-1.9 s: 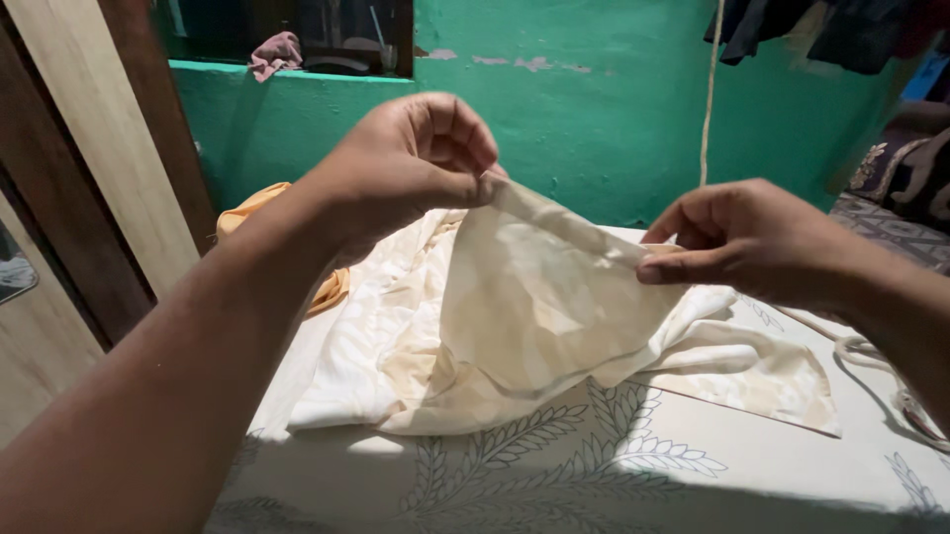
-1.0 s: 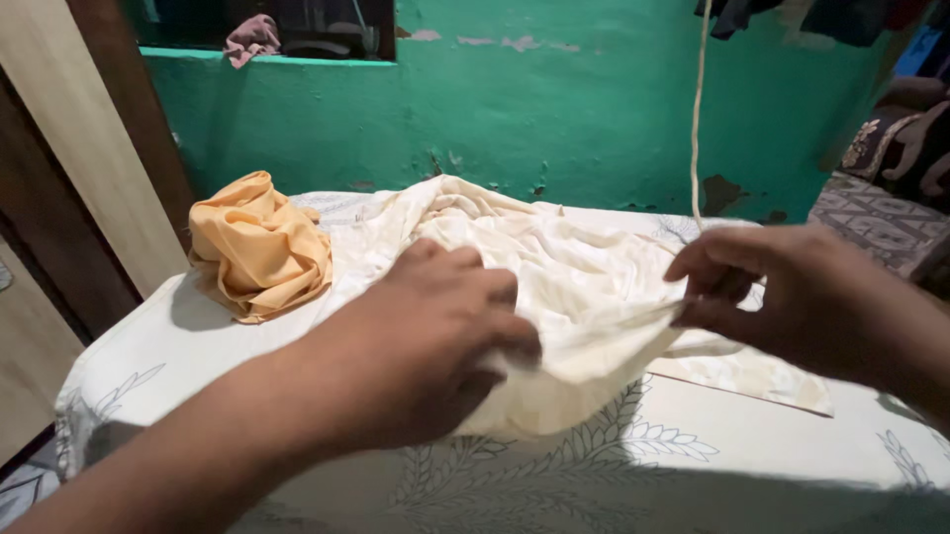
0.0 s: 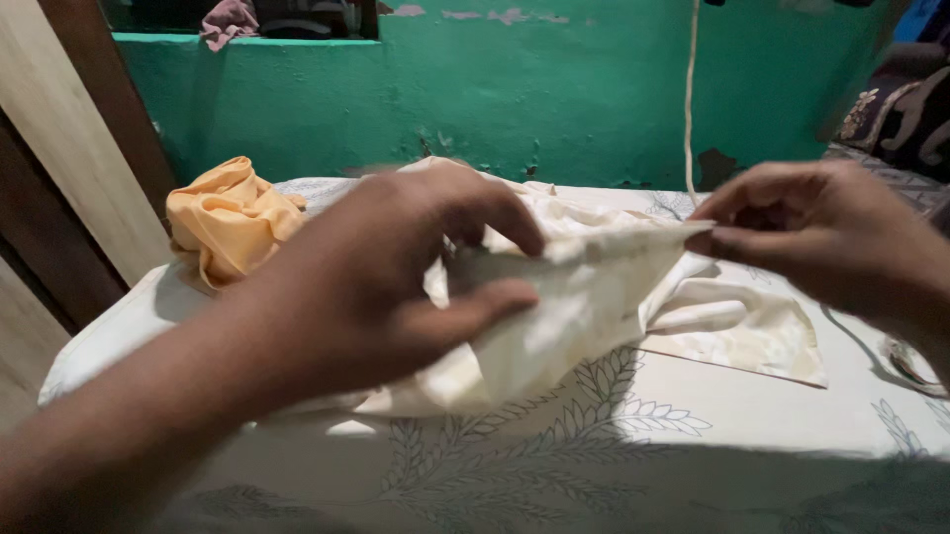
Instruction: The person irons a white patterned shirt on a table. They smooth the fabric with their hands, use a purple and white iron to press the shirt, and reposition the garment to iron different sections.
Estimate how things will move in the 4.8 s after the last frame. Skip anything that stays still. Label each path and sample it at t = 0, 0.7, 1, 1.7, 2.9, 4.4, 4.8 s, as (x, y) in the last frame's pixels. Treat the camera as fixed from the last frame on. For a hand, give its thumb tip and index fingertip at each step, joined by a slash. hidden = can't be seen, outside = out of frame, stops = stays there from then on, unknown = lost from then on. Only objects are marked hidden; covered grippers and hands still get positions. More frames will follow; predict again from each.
white and beige patterned shirt: (549, 311) (519, 261) (528, 291) (524, 299) (531, 154) (395, 319) (381, 338)
left hand: (530, 317)/(527, 274) (417, 5)/outside (499, 102)/(475, 48) (444, 266)/(380, 233) (272, 48)/(229, 31) (603, 375)/(580, 337) (568, 382)/(563, 370)
right hand: (707, 248)/(699, 241) (676, 126)/(663, 118) (642, 246)/(631, 226) (677, 91)/(663, 113) outside (687, 366)/(720, 380) (669, 381)/(668, 368)

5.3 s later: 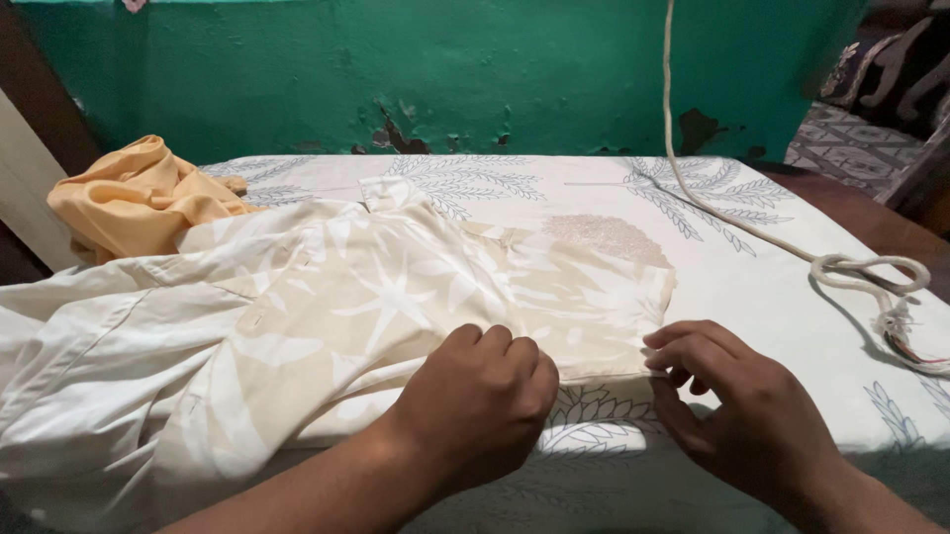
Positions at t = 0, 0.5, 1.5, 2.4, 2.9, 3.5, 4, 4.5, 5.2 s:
white and beige patterned shirt: (312, 334) (323, 325) (330, 287) (351, 299) (351, 315) (351, 313) (351, 315) (350, 317) (350, 303)
left hand: (517, 399)/(508, 393) (561, 403)/(552, 390) (529, 220)/(526, 218) (576, 403)/(571, 354) (582, 382)/(578, 362) (587, 415)/(611, 376) (619, 421)/(621, 402) (639, 406)/(643, 399) (647, 401)/(656, 362)
right hand: (650, 386)/(650, 366) (631, 409)/(624, 394) (664, 261)/(676, 270) (647, 381)/(627, 357) (657, 377)/(631, 349) (641, 408)/(647, 382) (676, 265)/(712, 252) (661, 264)/(675, 268) (623, 327)/(607, 278)

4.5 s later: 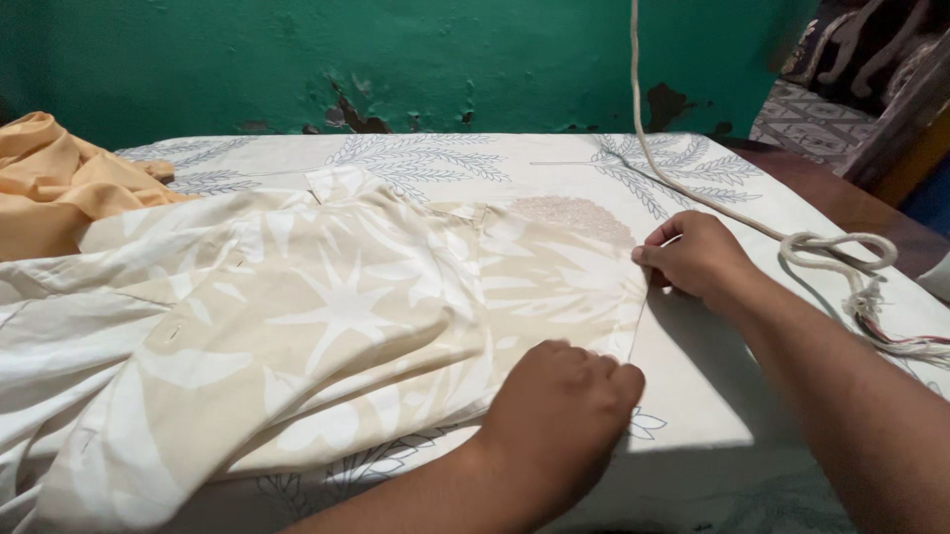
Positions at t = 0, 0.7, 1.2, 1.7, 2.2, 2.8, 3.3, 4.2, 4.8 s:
white and beige patterned shirt: (282, 326) (278, 312) (278, 312) (278, 312) (278, 312) (278, 312) (277, 326) (295, 312) (295, 312)
left hand: (609, 414)/(614, 406) (618, 411)/(627, 365) (532, 284)/(523, 233) (549, 289)/(564, 241) (546, 261)/(520, 205) (557, 389)/(557, 314) (568, 442)/(600, 394) (647, 366)/(644, 291) outside
right hand: (632, 252)/(646, 255) (592, 323)/(575, 269) (579, 393)/(590, 280) (558, 352)/(576, 267) (582, 355)/(628, 266) (590, 420)/(578, 338) (619, 430)/(618, 408) (668, 342)/(668, 287) outside

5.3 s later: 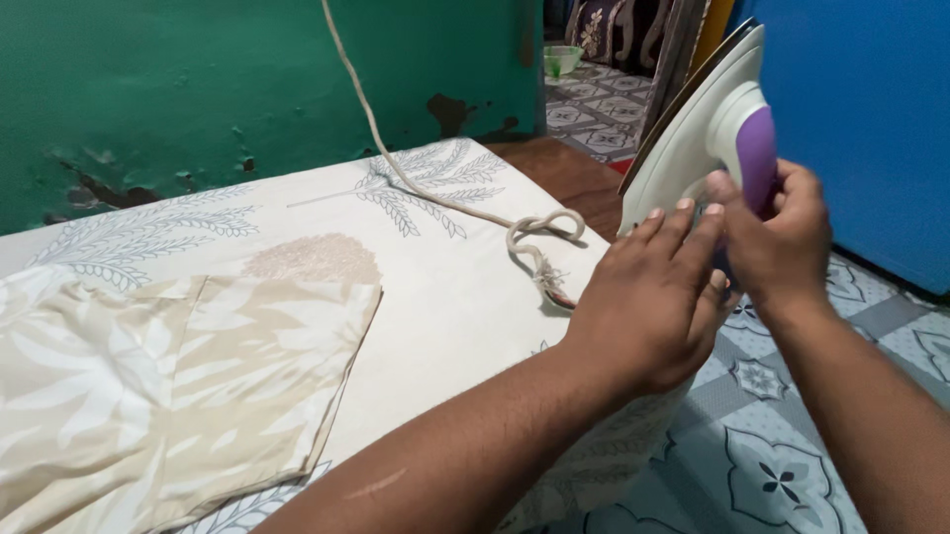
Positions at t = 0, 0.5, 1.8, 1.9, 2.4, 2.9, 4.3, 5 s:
purple and white iron: (705, 156) (655, 159) (251, 306) (242, 315) (202, 318) (193, 356) (211, 348) (213, 351)
left hand: (716, 285)/(707, 207) (624, 293)/(635, 223) (272, 465)/(167, 384) (269, 467)/(160, 385) (265, 458)/(144, 386) (268, 466)/(145, 394) (239, 506)/(187, 463) outside/(244, 501)
right hand: (717, 177)/(756, 170) (671, 161)/(699, 142) (252, 294)/(329, 254) (258, 309)/(342, 272) (226, 310)/(306, 258) (267, 350)/(339, 284) (282, 342)/(349, 276) (271, 341)/(353, 285)

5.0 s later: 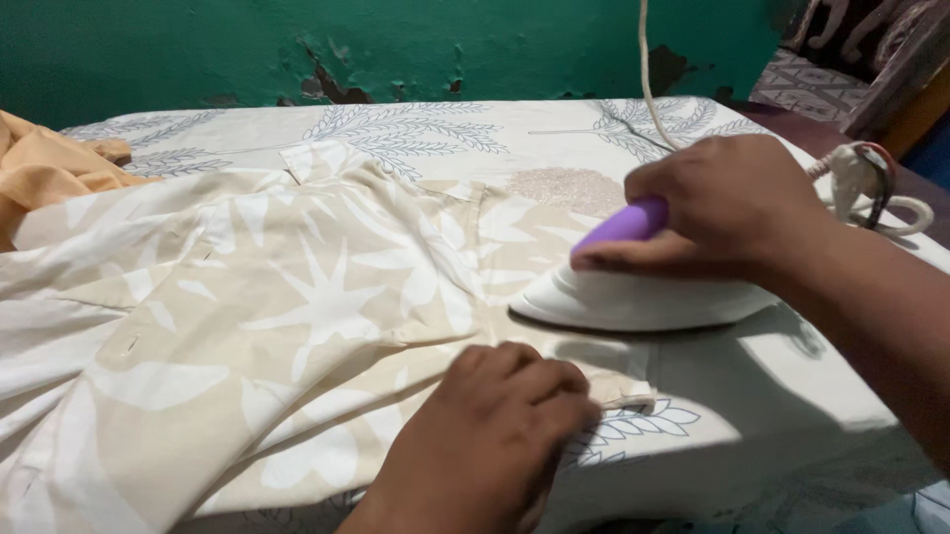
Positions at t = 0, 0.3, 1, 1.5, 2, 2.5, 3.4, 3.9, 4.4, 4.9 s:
purple and white iron: (653, 271) (668, 253) (684, 263) (680, 324) (662, 304) (695, 269) (654, 310) (636, 314) (633, 312) (628, 310)
left hand: (550, 456)/(583, 425) (532, 474)/(616, 423) (560, 478)/(618, 470) (517, 478)/(519, 446) (534, 429)/(501, 422) (517, 445)/(536, 418) (537, 440)/(499, 436) (525, 433)/(501, 429) (517, 440)/(496, 429) (519, 433)/(485, 431)
right hand: (589, 273)/(668, 236) (589, 236)/(683, 223) (599, 243)/(692, 230) (634, 337)/(685, 264) (607, 316)/(677, 262) (624, 258)/(701, 227) (603, 281)/(637, 248) (597, 269)/(649, 248) (598, 265)/(647, 243) (602, 260)/(643, 247)

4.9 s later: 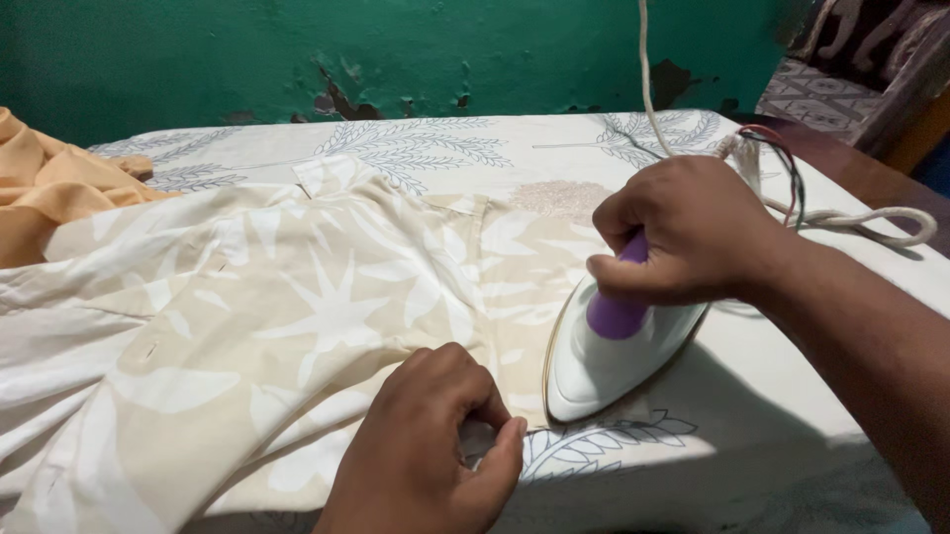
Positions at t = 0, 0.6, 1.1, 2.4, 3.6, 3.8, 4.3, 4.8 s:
purple and white iron: (626, 316) (623, 324) (629, 273) (623, 271) (615, 255) (648, 309) (696, 292) (784, 325)
left hand: (518, 433)/(485, 430) (504, 427)/(480, 433) (504, 425)/(483, 425) (515, 433)/(486, 426) (519, 438)/(488, 419) (521, 443)/(490, 421) (523, 443)/(496, 437) (536, 450)/(506, 439)
right hand: (601, 267)/(641, 255) (593, 278)/(644, 259) (586, 226)/(627, 226) (549, 274)/(619, 232) (532, 244)/(611, 221) (574, 314)/(652, 270) (619, 286)/(690, 248) (710, 315)/(786, 279)

